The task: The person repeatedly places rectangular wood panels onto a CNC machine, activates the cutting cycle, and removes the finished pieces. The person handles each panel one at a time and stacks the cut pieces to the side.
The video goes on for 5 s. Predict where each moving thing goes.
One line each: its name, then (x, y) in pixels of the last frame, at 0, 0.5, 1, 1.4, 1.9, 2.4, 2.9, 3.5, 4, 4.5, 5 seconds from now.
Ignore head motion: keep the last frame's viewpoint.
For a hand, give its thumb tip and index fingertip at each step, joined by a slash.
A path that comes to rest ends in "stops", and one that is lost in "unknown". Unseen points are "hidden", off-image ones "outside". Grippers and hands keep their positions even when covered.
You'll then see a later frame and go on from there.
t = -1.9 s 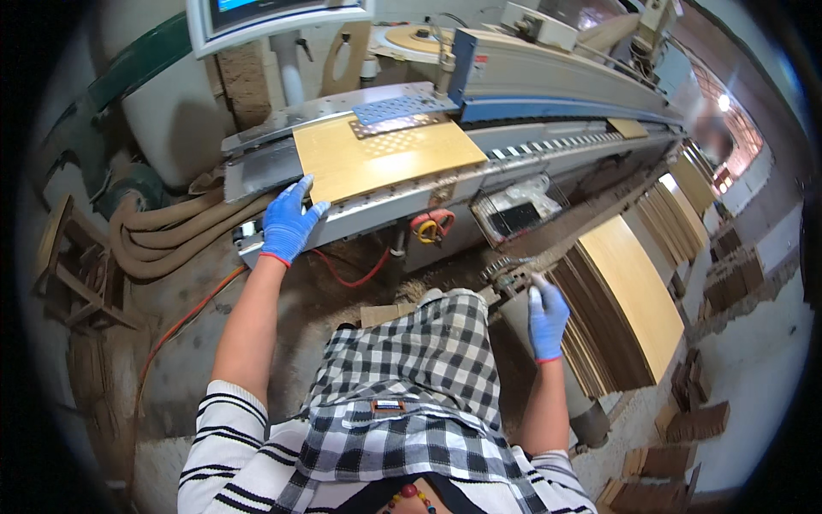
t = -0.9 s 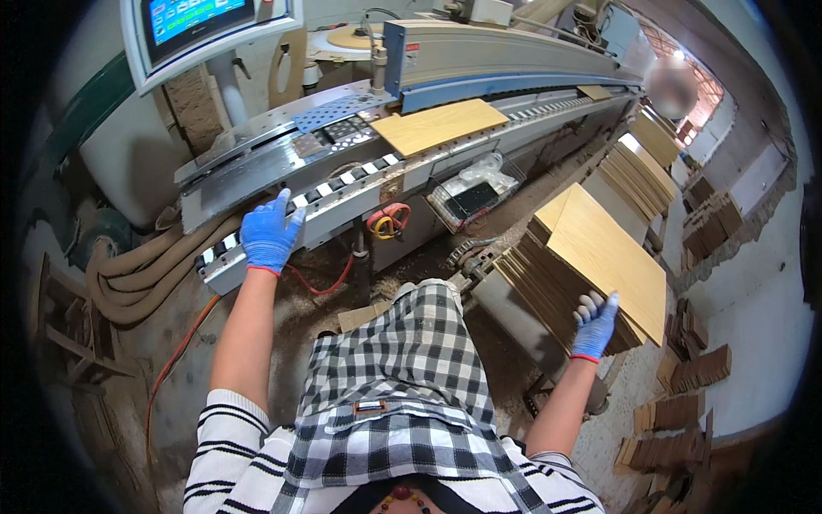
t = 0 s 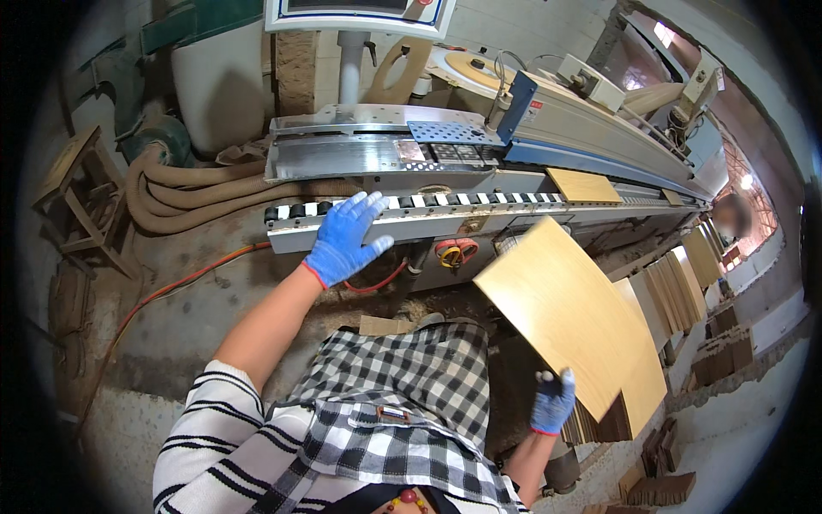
light wood panel: (563, 308) (389, 203) (368, 168) (385, 168) (409, 170) (463, 170) (614, 192) stops
light wood panel: (642, 366) (642, 366) (642, 366) (642, 366) (642, 366) (642, 366) (642, 366) (642, 366) (616, 355) (574, 319) (404, 219)
left hand: (386, 241)/(382, 199) (324, 261)/(312, 228) (317, 215)/(301, 187) (314, 215)/(294, 183) (293, 216)/(285, 191) (344, 210)/(334, 184) (386, 209)/(376, 185) (381, 206)/(372, 188) (382, 206)/(374, 187) (386, 238)/(381, 199) (333, 279)/(324, 237)
right hand: (568, 372)/(564, 364) (438, 247)/(425, 242) (446, 333)/(451, 318) (439, 344)/(441, 329) (438, 344)/(439, 330) (437, 343)/(438, 329) (532, 309)/(540, 293) (574, 349)/(583, 341) (605, 382)/(593, 379) (575, 380)/(573, 370) (440, 255)/(432, 253)

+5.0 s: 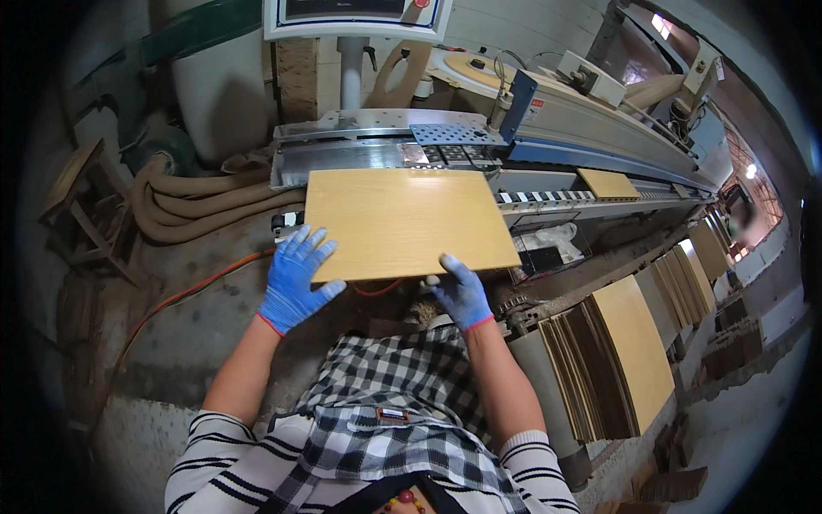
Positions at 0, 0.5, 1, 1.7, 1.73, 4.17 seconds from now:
light wood panel: (406, 222) (382, 173) (385, 172) (390, 175) (391, 175) (655, 175)
left hand: (339, 283)/(330, 242) (332, 219)/(311, 191) (334, 219)/(309, 189) (312, 220)/(301, 194) (312, 220)/(301, 194) (111, 283)/(92, 198)
right hand: (446, 257)/(438, 255) (457, 301)/(454, 287) (451, 342)/(452, 328) (451, 342)/(453, 329) (451, 342)/(452, 329) (568, 335)/(575, 322)

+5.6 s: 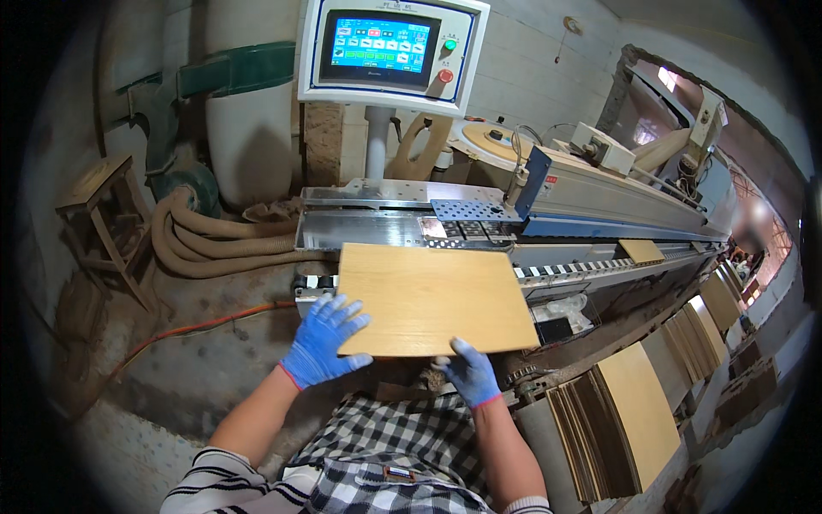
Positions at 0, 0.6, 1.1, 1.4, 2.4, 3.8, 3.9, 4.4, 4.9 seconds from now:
light wood panel: (434, 301) (402, 244) (428, 250) (443, 251) (604, 256) stops
light wood panel: (641, 411) (641, 411) (641, 411) (641, 411) (641, 411) (618, 423) (615, 422) (465, 316) (397, 250)
left hand: (368, 358)/(362, 317) (348, 286)/(329, 257) (337, 287)/(322, 256) (324, 287)/(318, 260) (403, 288)/(401, 262) (410, 293)/(404, 267) (410, 297)/(406, 268) (391, 373)/(388, 328) (347, 296)/(331, 267)
right hand: (458, 342)/(451, 334) (469, 400)/(474, 384) (464, 412)/(467, 400) (464, 413)/(465, 400) (526, 389)/(532, 376) (623, 459)/(611, 459) (616, 460)/(607, 459) (496, 367)/(492, 356) (468, 337)/(455, 324)

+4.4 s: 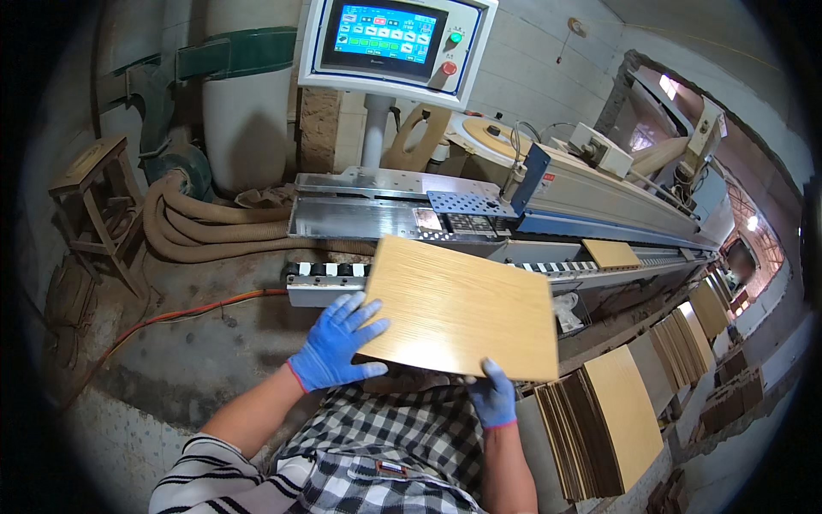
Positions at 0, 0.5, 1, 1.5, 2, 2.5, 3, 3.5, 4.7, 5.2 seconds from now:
light wood panel: (460, 310) (391, 239) (401, 235) (408, 237) (430, 238) (473, 246) (682, 257) stops
light wood panel: (625, 414) (625, 414) (625, 414) (625, 414) (625, 414) (625, 414) (632, 410) (626, 415) (452, 304) (393, 237)
left hand: (382, 365)/(381, 318) (339, 285)/(325, 254) (342, 277)/(324, 244) (325, 276)/(318, 248) (338, 274)/(335, 254) (409, 278)/(403, 251) (409, 281)/(404, 257) (410, 282)/(404, 259) (367, 354)/(361, 311) (337, 282)/(325, 250)
right hand: (488, 363)/(483, 351) (460, 331)/(448, 317) (444, 409)/(446, 396) (444, 409)/(447, 397) (444, 408)/(446, 397) (510, 391)/(513, 380) (570, 386)/(577, 370) (615, 440)/(598, 441) (477, 349)/(471, 341) (462, 326)/(451, 316)

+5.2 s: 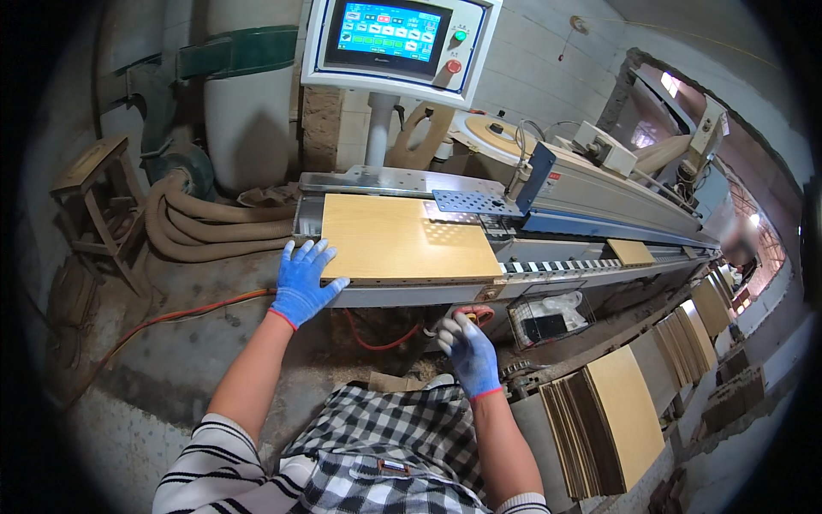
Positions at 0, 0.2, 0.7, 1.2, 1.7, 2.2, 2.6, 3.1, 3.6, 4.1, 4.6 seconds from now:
light wood panel: (406, 238) (414, 233) (434, 238) (460, 242) (506, 245) (661, 259) stops
light wood panel: (628, 414) (628, 414) (628, 414) (628, 414) (628, 414) (628, 414) (630, 414) (625, 414) (603, 416) (548, 368) (421, 272)
left hand: (343, 282)/(331, 250) (351, 278)/(336, 246) (347, 277)/(332, 246) (331, 275)/(327, 254) (388, 274)/(384, 253) (402, 269)/(400, 250) (352, 266)/(340, 257) (350, 267)/(339, 258) (350, 269)/(340, 258) (378, 313)/(374, 274) (349, 325)/(340, 287)
right hand: (468, 326)/(457, 315) (472, 377)/(471, 366) (455, 406)/(456, 393) (453, 406)/(455, 395) (453, 406)/(454, 394) (512, 388)/(514, 377) (573, 379)/(582, 358) (606, 423)/(591, 421) (600, 439)/(581, 436) (560, 424)/(556, 416) (459, 312)/(445, 307)

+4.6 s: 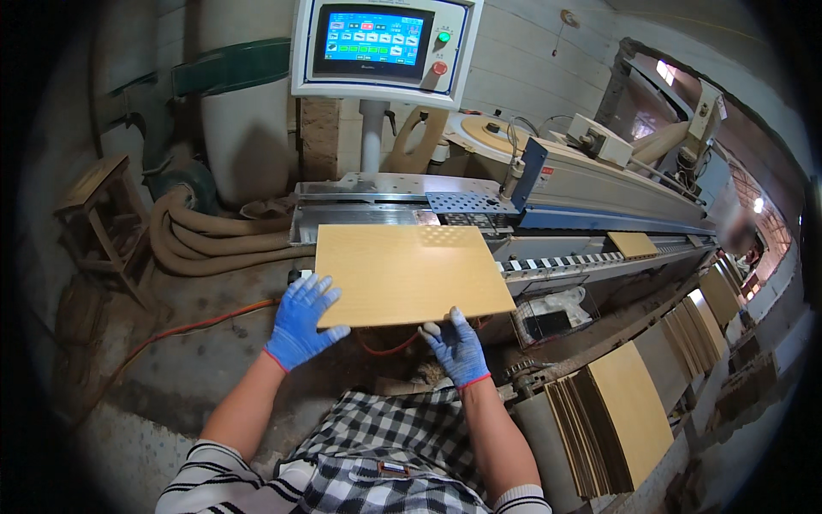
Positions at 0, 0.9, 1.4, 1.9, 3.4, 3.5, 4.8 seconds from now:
light wood panel: (408, 274) (399, 238) (401, 239) (436, 238) (576, 246) stops
light wood panel: (632, 411) (632, 411) (632, 411) (632, 411) (621, 416) (616, 419) (394, 258)
left hand: (345, 330)/(334, 293) (343, 281)/(324, 252) (322, 282)/(318, 260) (368, 278)/(362, 257) (407, 282)/(398, 261) (406, 282)/(398, 261) (337, 311)/(329, 282)
right hand: (454, 313)/(441, 308) (453, 415)/(455, 401) (453, 415)/(454, 401) (453, 414)/(454, 401) (614, 438)/(603, 435) (611, 438)/(599, 436) (446, 308)/(436, 301)

